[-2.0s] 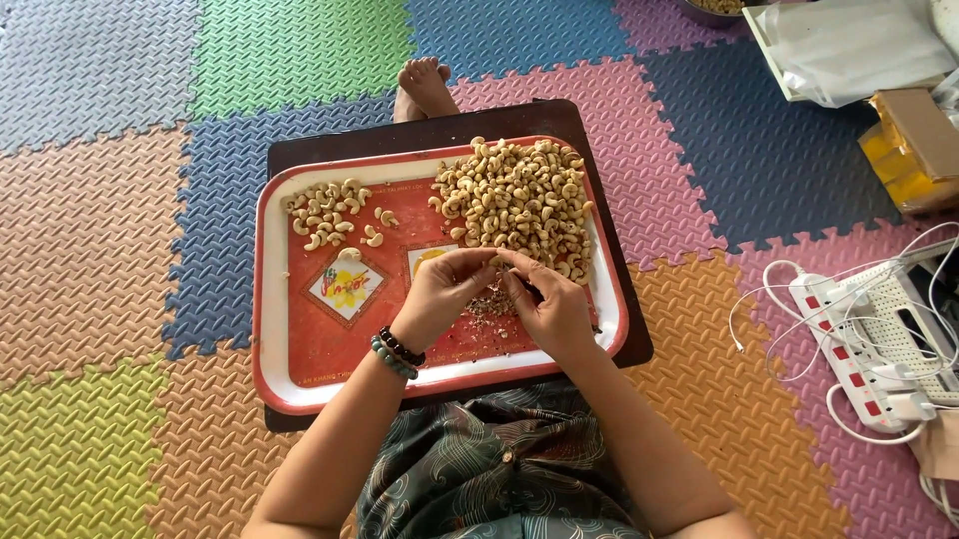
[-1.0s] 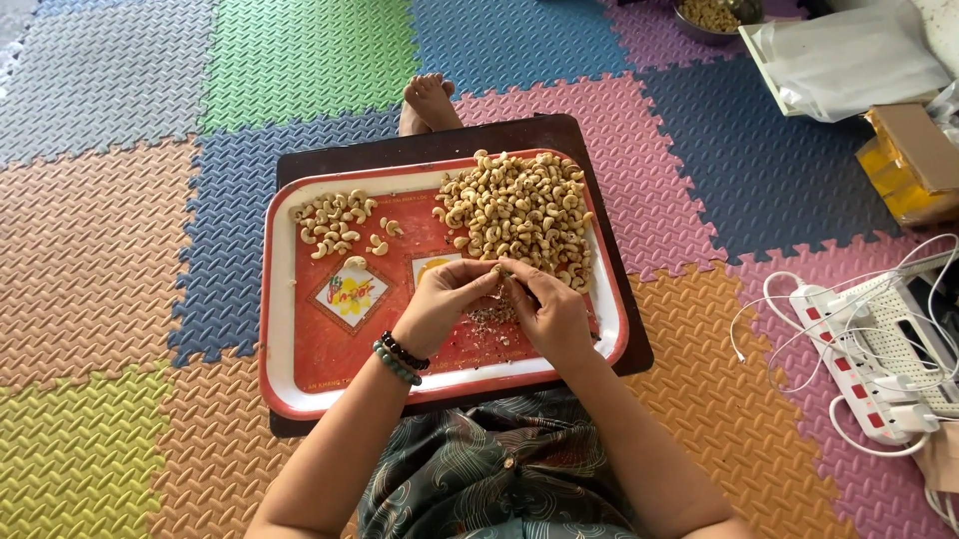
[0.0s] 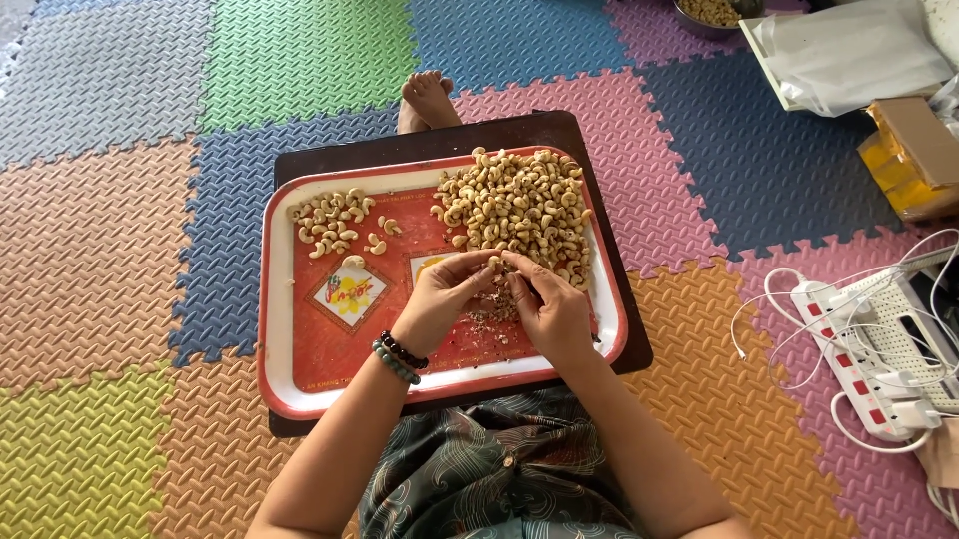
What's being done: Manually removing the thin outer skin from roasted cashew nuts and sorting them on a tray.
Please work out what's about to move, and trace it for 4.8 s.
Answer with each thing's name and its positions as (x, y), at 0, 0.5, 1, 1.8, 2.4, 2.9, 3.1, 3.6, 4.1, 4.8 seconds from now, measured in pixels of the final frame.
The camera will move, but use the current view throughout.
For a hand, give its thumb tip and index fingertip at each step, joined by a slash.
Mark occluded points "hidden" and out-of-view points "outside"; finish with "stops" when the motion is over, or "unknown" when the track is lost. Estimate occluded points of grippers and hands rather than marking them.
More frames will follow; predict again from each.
left hand: (488, 270)/(491, 253) (462, 255)/(462, 241) (431, 214)/(440, 201) (481, 272)/(492, 249) stops

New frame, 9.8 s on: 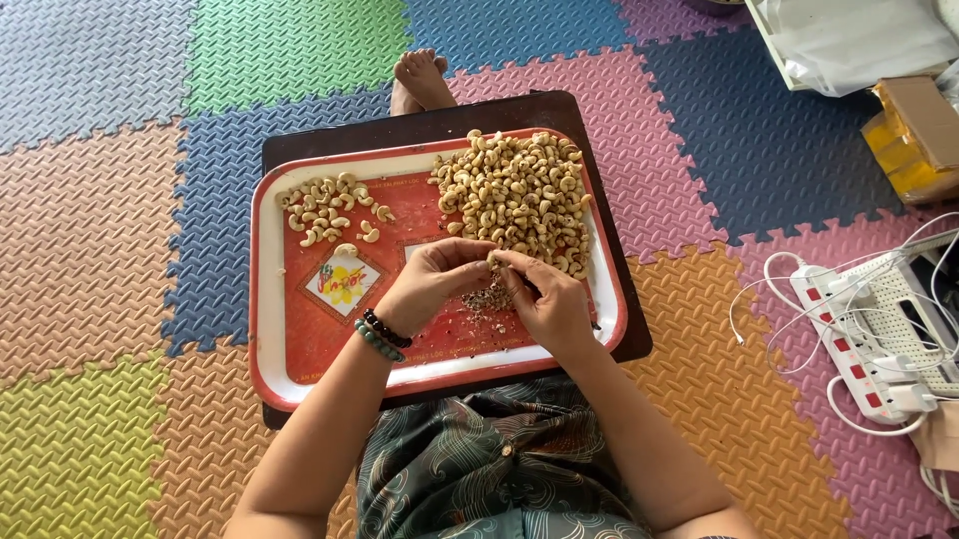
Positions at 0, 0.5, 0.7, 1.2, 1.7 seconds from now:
cashew nut: (454, 228) (454, 228) (461, 232) (479, 242) (497, 253)
left hand: (482, 268)/(487, 248) (488, 272)/(492, 252) (469, 250)/(470, 228) (463, 230)/(465, 217) (494, 262)/(495, 246)

